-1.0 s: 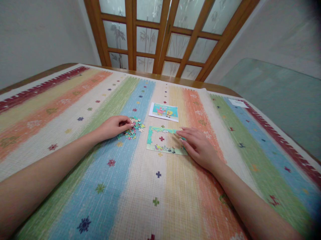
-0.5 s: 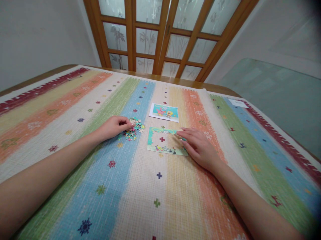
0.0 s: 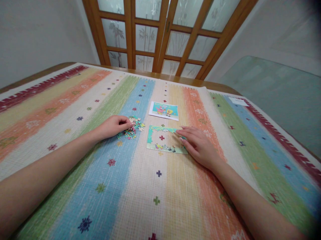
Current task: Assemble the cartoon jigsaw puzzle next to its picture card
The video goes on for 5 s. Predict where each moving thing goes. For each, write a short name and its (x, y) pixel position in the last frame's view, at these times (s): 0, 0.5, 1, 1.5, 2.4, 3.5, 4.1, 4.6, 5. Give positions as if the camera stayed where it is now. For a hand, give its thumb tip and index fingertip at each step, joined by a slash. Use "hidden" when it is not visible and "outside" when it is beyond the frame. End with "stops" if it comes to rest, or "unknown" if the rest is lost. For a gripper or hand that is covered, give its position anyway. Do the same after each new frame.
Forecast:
left hand: (135, 125)/(128, 130) (136, 128)/(130, 132) (137, 132)/(131, 132) (128, 120)/(130, 118) (129, 121)/(129, 119) (129, 120)/(127, 121) (125, 121)/(129, 122) (132, 126)/(133, 123) (136, 125)/(135, 122)

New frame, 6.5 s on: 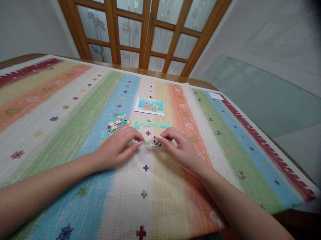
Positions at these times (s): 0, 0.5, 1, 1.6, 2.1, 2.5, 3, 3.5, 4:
right hand: (158, 138)/(160, 144) (160, 136)/(162, 140) (160, 138)/(162, 140) (160, 140)/(158, 138) (163, 139)/(158, 138) (166, 146)/(159, 142) (166, 144)/(159, 143) (175, 138)/(168, 137) (174, 140)/(169, 140)

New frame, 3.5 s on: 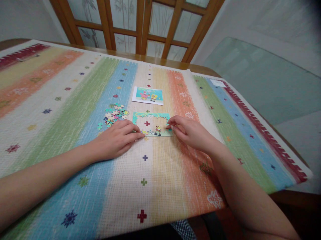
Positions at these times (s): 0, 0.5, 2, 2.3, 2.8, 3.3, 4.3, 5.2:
left hand: (135, 140)/(145, 137) (135, 140)/(144, 137) (108, 119)/(110, 116) (108, 126)/(113, 120) (109, 125)/(111, 121) (114, 124)/(115, 120) (112, 111)/(112, 110) (113, 113)/(114, 113)

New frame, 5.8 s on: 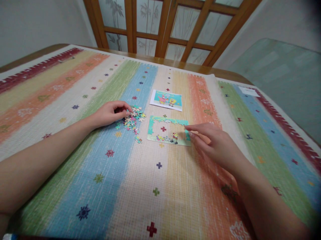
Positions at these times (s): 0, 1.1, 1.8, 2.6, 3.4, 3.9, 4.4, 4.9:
green multicolored jigsaw piece: (138, 140) (139, 140) (150, 123) (171, 134) stops
left hand: (131, 115)/(132, 114) (132, 115)/(133, 115) (132, 116)/(132, 115) (135, 121)/(136, 120) (136, 121)/(136, 120) (136, 121)/(135, 120) (136, 121)/(135, 121) (141, 130)/(148, 126)
right hand: (192, 134)/(184, 130) (141, 142)/(138, 139) (144, 129)/(155, 125) (167, 134)/(176, 138) (166, 132)/(173, 135) (165, 132)/(173, 135) (170, 130)/(173, 134) (178, 142)/(167, 133)

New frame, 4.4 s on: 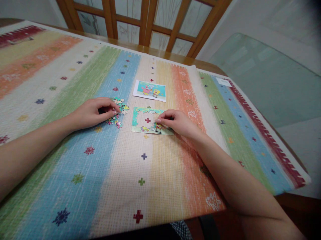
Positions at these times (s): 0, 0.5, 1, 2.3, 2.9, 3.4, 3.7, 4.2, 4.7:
left hand: (118, 114)/(118, 114) (124, 122)/(132, 118) (137, 150)/(148, 135) (137, 150)/(149, 134) (137, 149)/(150, 134) (137, 148)/(152, 137) (136, 145)/(148, 128) (108, 97)/(112, 102) (110, 99)/(113, 103)
right hand: (154, 121)/(158, 124) (161, 132)/(151, 124) (154, 154)/(152, 125) (169, 130)/(167, 107) (165, 136)/(160, 116) (166, 133)/(163, 114) (157, 140)/(153, 124) (162, 141)/(158, 128) (163, 140)/(158, 123)

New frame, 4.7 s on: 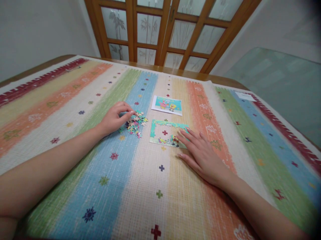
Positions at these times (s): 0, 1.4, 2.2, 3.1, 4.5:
small yellowish jigsaw piece: hidden hidden hidden (130, 127) (177, 146)
left hand: (134, 112)/(135, 115) (133, 111)/(134, 114) (130, 124)/(123, 123) (131, 130)/(124, 128) (167, 164)/(162, 163)
right hand: (180, 154)/(174, 136) (183, 150)/(179, 134) (183, 150)/(178, 135) (182, 150)/(178, 137) (179, 144)/(180, 151)

